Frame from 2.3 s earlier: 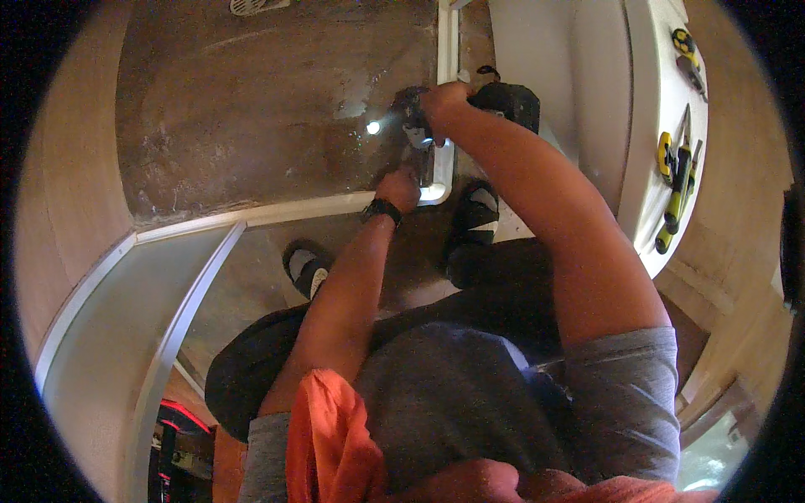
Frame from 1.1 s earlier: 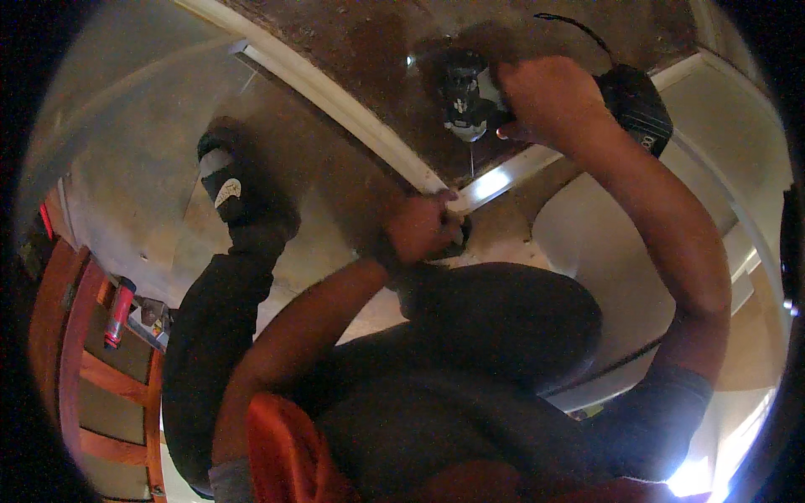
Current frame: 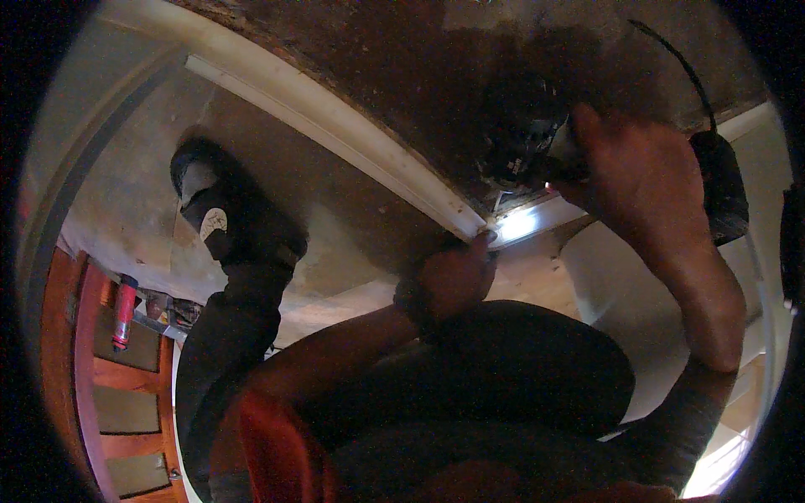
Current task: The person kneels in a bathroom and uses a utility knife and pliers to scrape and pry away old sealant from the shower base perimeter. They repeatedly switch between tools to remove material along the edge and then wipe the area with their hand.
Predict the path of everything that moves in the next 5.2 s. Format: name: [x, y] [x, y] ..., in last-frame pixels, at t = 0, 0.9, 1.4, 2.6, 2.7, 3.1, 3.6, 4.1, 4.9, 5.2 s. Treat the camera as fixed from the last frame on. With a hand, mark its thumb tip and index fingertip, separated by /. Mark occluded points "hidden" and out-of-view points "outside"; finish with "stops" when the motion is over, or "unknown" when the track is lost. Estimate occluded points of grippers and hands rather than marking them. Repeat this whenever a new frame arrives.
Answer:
black cordless impact driver: [553, 148] [513, 148] [513, 150] [502, 161] [502, 158] [490, 152] [495, 156] [484, 151] stops
left hand: [492, 266]/[486, 238] [484, 180]/[454, 94] [481, 177]/[449, 103] [461, 169]/[450, 113] [460, 169]/[445, 112] [453, 155]/[435, 106] [462, 169]/[436, 115] [458, 168]/[427, 118] [456, 175]/[412, 123] [455, 179]/[412, 126]
right hand: [578, 187]/[594, 134] [554, 174]/[561, 140] [548, 179]/[558, 146] [541, 160]/[544, 149] [540, 159]/[541, 148] [529, 152]/[530, 144] [535, 159]/[533, 145] [524, 150]/[527, 137] stops

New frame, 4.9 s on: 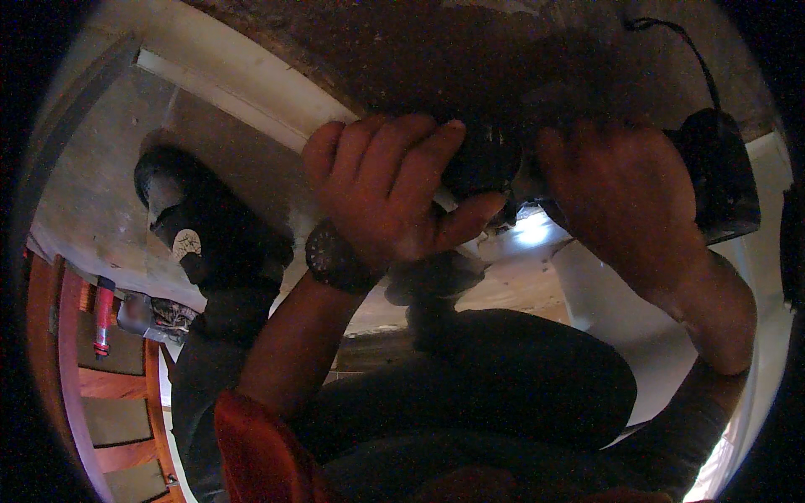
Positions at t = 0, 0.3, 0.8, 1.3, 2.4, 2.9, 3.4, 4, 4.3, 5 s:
black cordless impact driver: [523, 170] [518, 169] [533, 180] [529, 175] [539, 181] [552, 186] [599, 192] [604, 210] [649, 223] hidden
left hand: [497, 201]/[447, 129] [494, 204]/[446, 133] [492, 189]/[452, 129] [480, 171]/[441, 126] [486, 175]/[454, 122] [492, 182]/[469, 121] [518, 193]/[514, 121] [498, 185]/[512, 107] [459, 146]/[452, 74] [466, 60]/[433, 30]
right hand: [566, 175]/[570, 161] [565, 177]/[569, 161] [565, 175]/[565, 160] [554, 160]/[552, 151] [562, 167]/[559, 156] [563, 173]/[567, 163] [589, 186]/[593, 171] [576, 198]/[587, 168] [623, 207]/[652, 171] unknown

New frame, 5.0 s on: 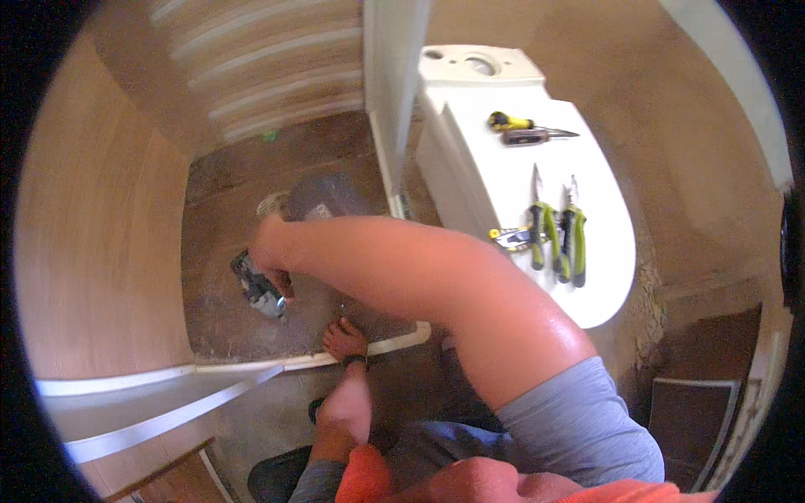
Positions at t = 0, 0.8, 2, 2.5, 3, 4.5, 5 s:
black cordless impact driver: [262, 284] [624, 187] [548, 198] stops
yellow and black screwdriver: [518, 123] [518, 123] [512, 112] [446, 93] [325, 291] [354, 323] [355, 324]
left hand: [342, 319]/[336, 323] [361, 292]/[347, 288] [412, 329]/[412, 325] [418, 328]/[418, 324] [426, 328]/[422, 321] [342, 317]/[337, 320] [341, 319]/[336, 320]
right hand: [296, 296]/[275, 263] [598, 195]/[610, 199] [532, 106]/[523, 98] [481, 92]/[462, 66] [327, 298]/[316, 284] [363, 326]/[354, 318] [362, 327]/[353, 317]

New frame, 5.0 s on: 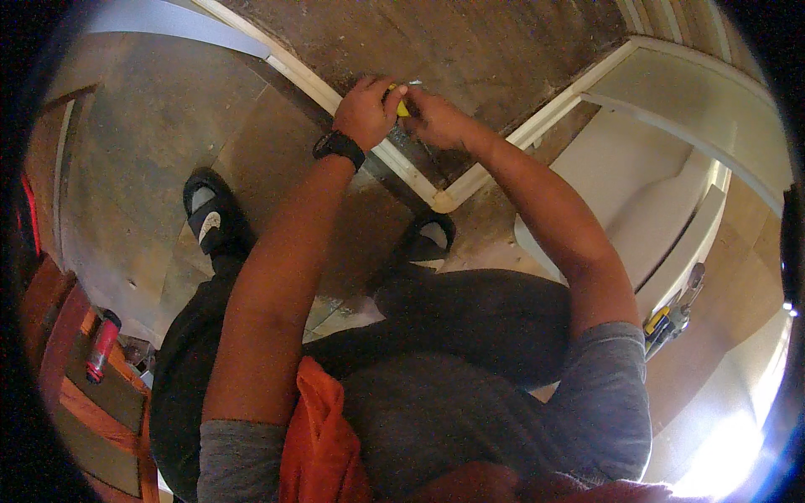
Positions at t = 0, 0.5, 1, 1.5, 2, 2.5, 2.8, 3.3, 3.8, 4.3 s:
left hand: [404, 88]/[392, 80] [396, 90]/[385, 84] [401, 90]/[384, 86] [403, 91]/[381, 89] [401, 91]/[372, 89] stops
right hand: [402, 121]/[404, 99] [400, 120]/[403, 100] [402, 122]/[400, 103] [437, 157]/[442, 150] [446, 179]/[449, 174] [441, 186]/[449, 177] [439, 186]/[446, 173] [441, 185]/[448, 174] [434, 188]/[448, 180] [429, 182]/[447, 179]

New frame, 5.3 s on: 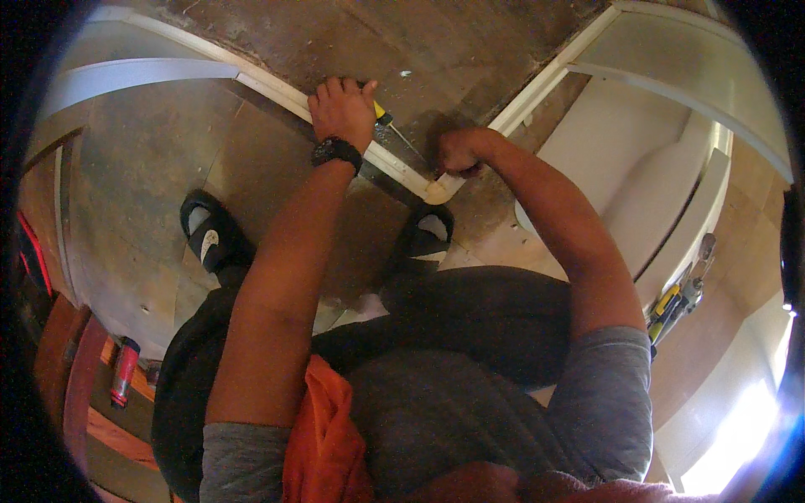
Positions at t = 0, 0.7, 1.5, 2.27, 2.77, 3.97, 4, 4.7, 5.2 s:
left hand: [373, 83]/[349, 86] [375, 86]/[350, 90] [382, 90]/[358, 90] [384, 96]/[364, 84] [379, 96]/[358, 87] [376, 105]/[368, 82] stops
right hand: [452, 172]/[462, 173] [436, 174]/[441, 164] [440, 172]/[442, 168] [436, 171]/[441, 164] [434, 173]/[437, 164] [427, 178]/[441, 178] [428, 177]/[440, 177] [441, 171]/[445, 167] [426, 174]/[445, 177]

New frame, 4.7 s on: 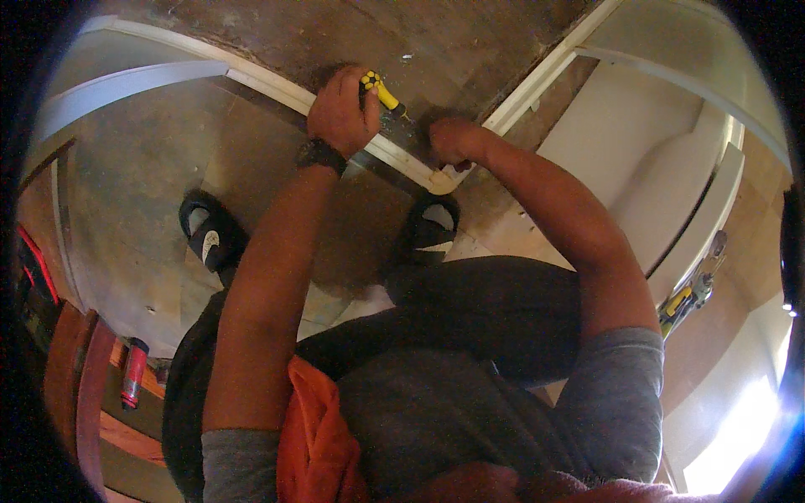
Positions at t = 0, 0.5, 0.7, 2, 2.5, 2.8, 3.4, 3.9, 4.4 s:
left hand: [373, 91]/[363, 68] [370, 95]/[360, 69] [372, 92]/[360, 69] [378, 116]/[379, 76] [380, 115]/[378, 77] [382, 117]/[376, 80] [387, 117]/[373, 78] [389, 114]/[382, 71] [387, 113]/[381, 70]
right hand: [446, 159]/[450, 156] [430, 163]/[450, 166] [427, 162]/[449, 165] [440, 170]/[457, 173] [443, 176]/[461, 179] [448, 178]/[463, 181] [452, 170]/[451, 172] stops

